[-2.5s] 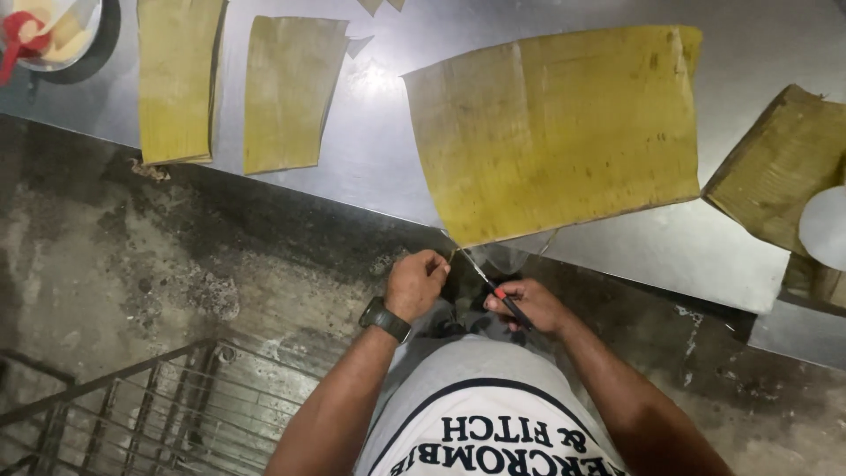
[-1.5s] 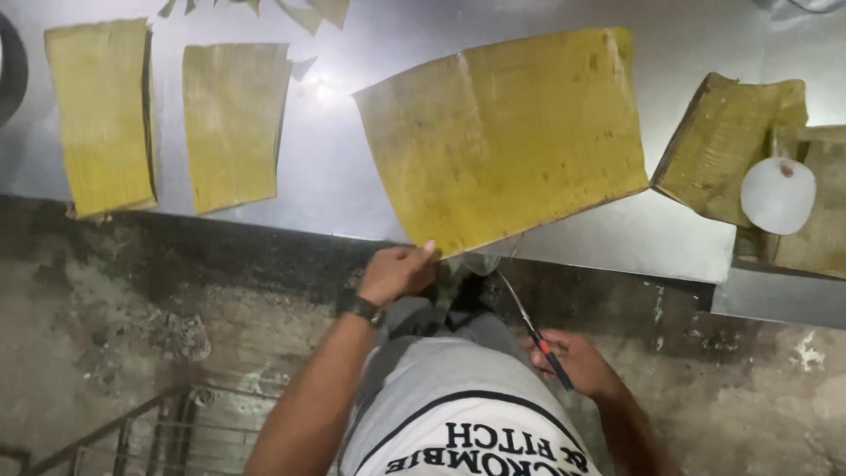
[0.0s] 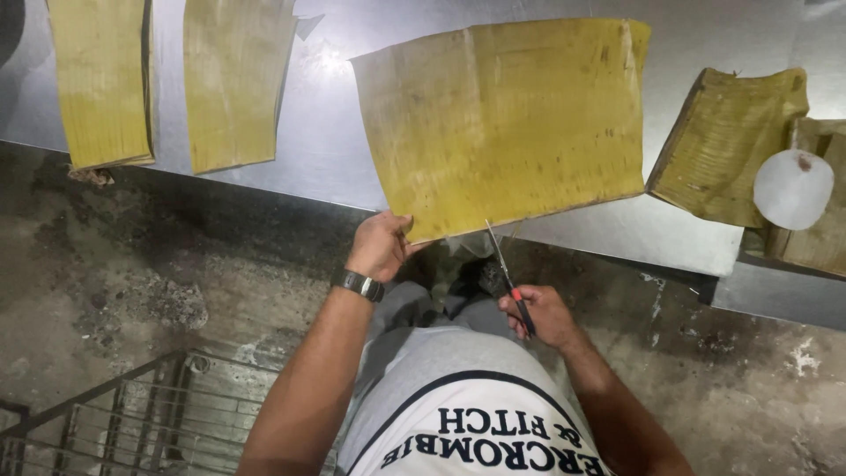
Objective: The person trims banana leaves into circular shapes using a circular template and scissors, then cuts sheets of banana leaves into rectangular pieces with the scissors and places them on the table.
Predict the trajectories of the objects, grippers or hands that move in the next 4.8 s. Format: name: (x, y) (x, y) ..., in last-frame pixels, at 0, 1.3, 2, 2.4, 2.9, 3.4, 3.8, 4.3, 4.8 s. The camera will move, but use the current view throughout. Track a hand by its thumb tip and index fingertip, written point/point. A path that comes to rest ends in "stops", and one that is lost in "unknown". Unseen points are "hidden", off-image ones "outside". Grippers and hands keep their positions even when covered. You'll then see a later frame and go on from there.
red and black scissors: (512, 286) (622, 174) (580, 278) (549, 286) (547, 295) (562, 152) (569, 142) (545, 156) (583, 312)
large yellow banana leaf sheet: (502, 126) (548, 113) (560, 113) (550, 120) (538, 117) (541, 109) (541, 109) (541, 109) (496, 142)
rectangular yellow banana leaf piece: hidden (326, 62) (350, 103) stops
thin banana leaf strip: hidden hidden (455, 103) (461, 123) (451, 124) (415, 50) hidden hidden hidden
left hand: (406, 217)/(420, 209) (356, 119)/(357, 113) (494, 196)/(475, 198) (492, 209)/(486, 208) (487, 211)/(481, 212) (387, 69)/(370, 45) outside (488, 207)/(452, 225) (475, 233)/(445, 232)
right hand: (503, 303)/(505, 311) (598, 195)/(584, 197) (573, 292)/(564, 298) (550, 301)/(540, 309) (546, 315)/(553, 325) (547, 168)/(538, 176) (554, 159)/(543, 169) (542, 166)/(517, 177) (584, 336)/(580, 335)

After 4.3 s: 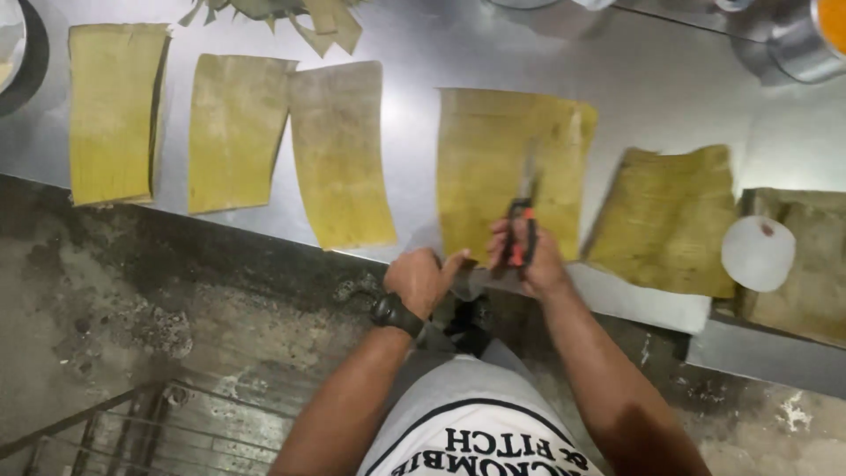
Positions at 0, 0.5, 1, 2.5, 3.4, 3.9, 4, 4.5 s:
red and black scissors: (524, 212) (561, 361) (544, 350) (561, 217) (556, 213) (551, 213) (554, 212) (560, 213)
large yellow banana leaf sheet: (513, 172) (479, 193) (481, 213) (523, 195) stops
rectangular yellow banana leaf piece: (341, 155) (341, 155) (341, 155) (341, 155) hidden hidden hidden (319, 167)
rectangular yellow banana leaf piece: hidden hidden hidden (388, 116) (343, 153) (336, 154) (342, 155) (329, 164)
left hand: (469, 257)/(434, 272) (457, 279)/(429, 276) (458, 283)/(459, 270) (328, 146)/(320, 123) (340, 211)/(320, 214) (324, 226)/(283, 225) (320, 225)/(292, 227) (308, 229)/(311, 228)
right hand: (520, 221)/(498, 228) (561, 385)/(558, 384) (542, 367)/(534, 366) (547, 236)/(535, 239) (543, 233)/(533, 237) (539, 232)/(529, 238) (540, 230)/(530, 235) (544, 221)/(540, 231)

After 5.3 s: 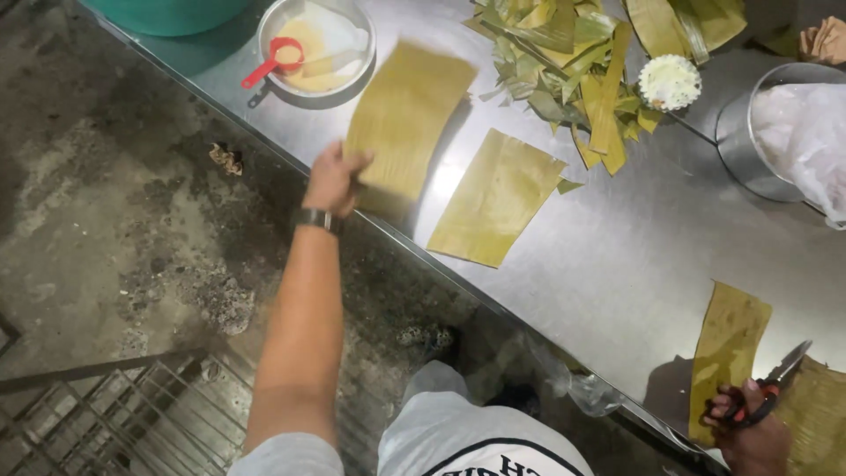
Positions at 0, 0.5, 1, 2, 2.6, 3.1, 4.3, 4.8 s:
red and black scissors: (769, 385) (772, 388) (767, 391) outside outside outside outside outside
large yellow banana leaf sheet: (726, 354) (726, 354) (726, 354) (748, 378) (641, 136) (704, 92) hidden hidden
rectangular yellow banana leaf piece: (406, 122) (407, 135) (422, 149) stops
squarish olive-yellow banana leaf: (813, 420) (813, 420) (813, 420) (813, 420) (813, 420) (813, 420) (725, 377) (721, 384)
left hand: (367, 152)/(366, 139) (364, 170)/(353, 160) (434, 212)/(410, 203) (702, 437)/(723, 432) (612, 160)/(625, 139) (742, 290)/(775, 279) (662, 417)/(655, 415) (669, 435)/(666, 429)
right hand: (749, 378)/(726, 387) (751, 377)/(728, 388) (760, 382)/(761, 393) outside outside outside outside outside

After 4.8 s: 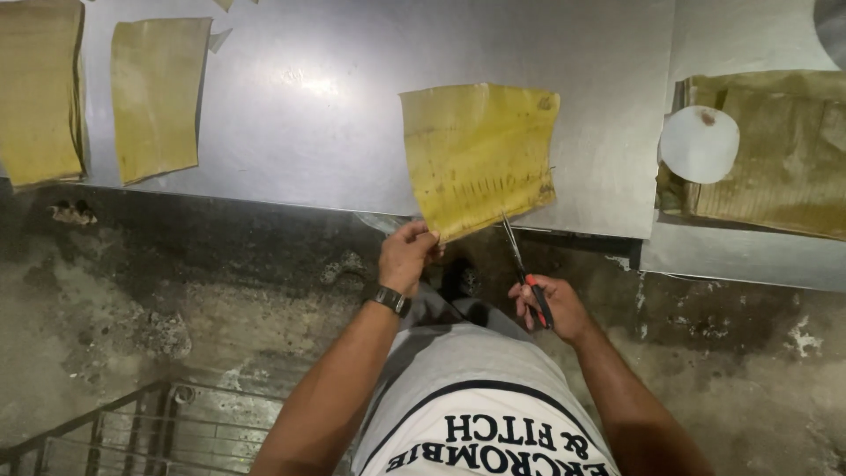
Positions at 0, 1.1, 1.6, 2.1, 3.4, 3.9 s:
red and black scissors: (526, 278) (530, 277) (529, 277) (555, 287) outside outside
squarish olive-yellow banana leaf: (478, 156) (478, 155) (474, 154) (510, 137) hidden (164, 79)
left hand: (435, 232)/(437, 228) (433, 232)/(436, 226) (434, 231)/(434, 226) (452, 214)/(454, 231) outside (152, 159)/(138, 139)
right hand: (522, 290)/(514, 297) (523, 288)/(517, 297) (520, 289)/(522, 301) (551, 313)/(570, 317) outside outside

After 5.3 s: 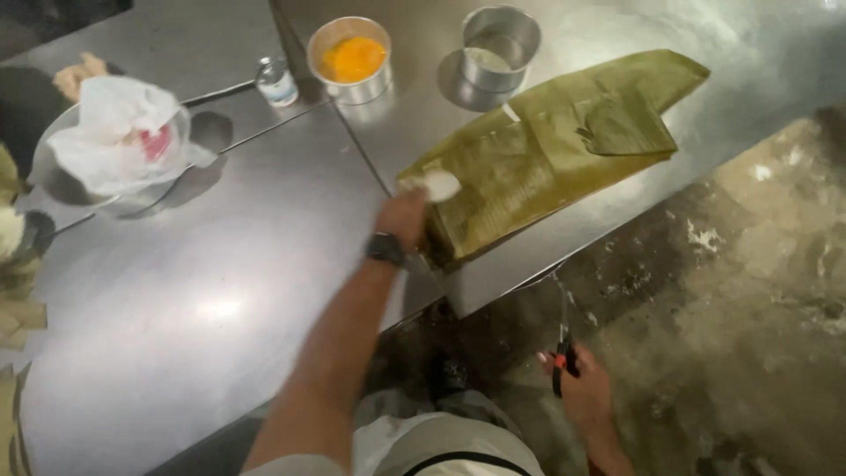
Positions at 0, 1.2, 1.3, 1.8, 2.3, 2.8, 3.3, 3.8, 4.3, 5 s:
red and black scissors: (563, 346) (674, 157) (668, 135) (393, 232) (345, 323) (359, 298) (308, 452) outside outside (386, 343)
white circular template: (434, 185) (282, 183) stops
long green banana leaf: (529, 165) (496, 190) (502, 189) (422, 200) (388, 248) (376, 265) (393, 265) (381, 269) (413, 258) (413, 258)
left hand: (417, 206)/(420, 188) (581, 220)/(570, 182) (575, 206)/(563, 184) (357, 220)/(384, 210) (134, 402)/(136, 395) (107, 424)/(38, 462) (159, 434)/(146, 442) (131, 461)/(129, 449) (80, 426)/(91, 415) (217, 255)/(201, 247)
right hand: (548, 357)/(553, 353) (661, 171)/(681, 161) (663, 148)/(683, 135) (411, 248)/(397, 212) (354, 341)/(346, 324) (363, 320)/(370, 309) (300, 470)/(308, 468) outside outside (380, 363)/(385, 369)

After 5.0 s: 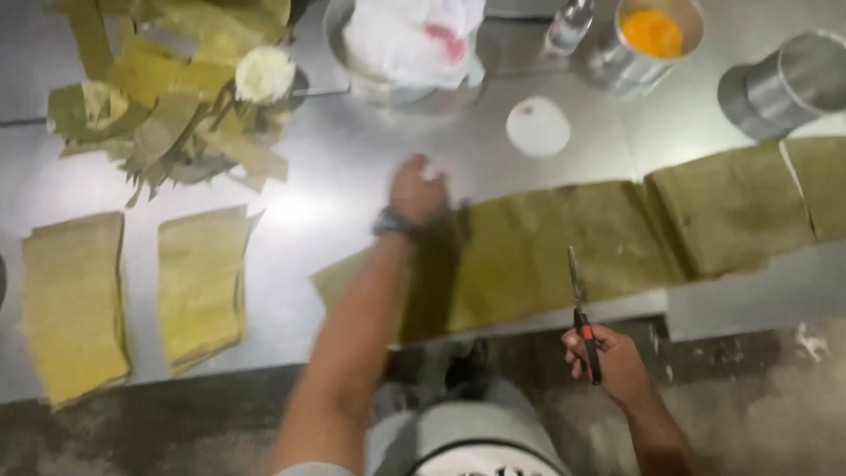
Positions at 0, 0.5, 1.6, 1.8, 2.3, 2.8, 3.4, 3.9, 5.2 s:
red and black scissors: (582, 321) (585, 315) (477, 407) (474, 403) (505, 342) (482, 266) (476, 267) (524, 302) (531, 288)
long green banana leaf: (582, 247) (541, 249) (528, 252) (523, 252) (538, 250) (568, 245) (568, 245) (569, 245) (588, 251)
green banana leaf piece: hidden hidden hidden hidden hidden (278, 293) (428, 288) (424, 293) (412, 299)
left hand: (442, 170)/(424, 154) (369, 315)/(297, 333) (357, 347)/(358, 356) (356, 347)/(356, 356) (374, 346)/(378, 345) (301, 335)/(309, 325) (419, 337)/(426, 341) (431, 334)/(435, 333) (415, 343)/(419, 340)
right hand: (571, 338)/(568, 344) (576, 327)/(574, 336) (472, 421)/(472, 432) (469, 420)/(473, 433) (492, 372)/(496, 360) (474, 284)/(467, 287) (463, 291)/(472, 279) (528, 323)/(526, 316) (514, 312)/(519, 309)

